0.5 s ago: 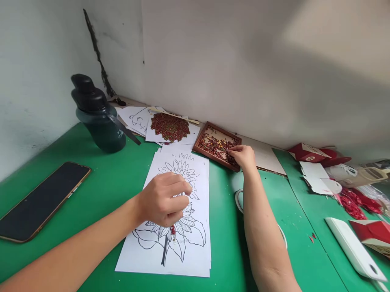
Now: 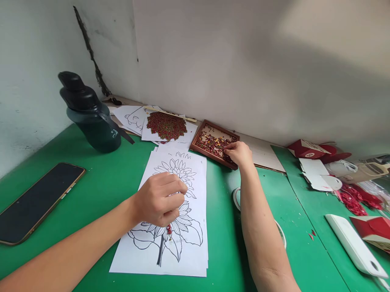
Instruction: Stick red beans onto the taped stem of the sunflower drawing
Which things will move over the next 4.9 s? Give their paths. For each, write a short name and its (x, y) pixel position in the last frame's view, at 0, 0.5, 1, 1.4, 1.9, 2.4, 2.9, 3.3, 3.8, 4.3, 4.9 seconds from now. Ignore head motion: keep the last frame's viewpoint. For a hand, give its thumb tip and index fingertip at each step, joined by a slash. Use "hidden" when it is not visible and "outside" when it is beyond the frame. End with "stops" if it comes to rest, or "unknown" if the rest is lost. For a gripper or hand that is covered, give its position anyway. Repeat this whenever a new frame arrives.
small red bean: hidden hidden (230, 143) (223, 155) (172, 220) (166, 226) (165, 230) stops
left hand: (174, 199)/(172, 208) (171, 198)/(171, 206) (170, 196)/(171, 203) (164, 189)/(167, 197) (170, 192)/(173, 197) (174, 193)/(176, 200) (175, 193)/(176, 200) stops
right hand: (227, 151)/(224, 150) (225, 151)/(223, 150) (230, 143)/(229, 145) (221, 149)/(225, 163) (175, 220)/(176, 223) (175, 227)/(168, 227) (171, 232)/(164, 232) (173, 231)/(165, 232) (175, 235)/(167, 241) stops

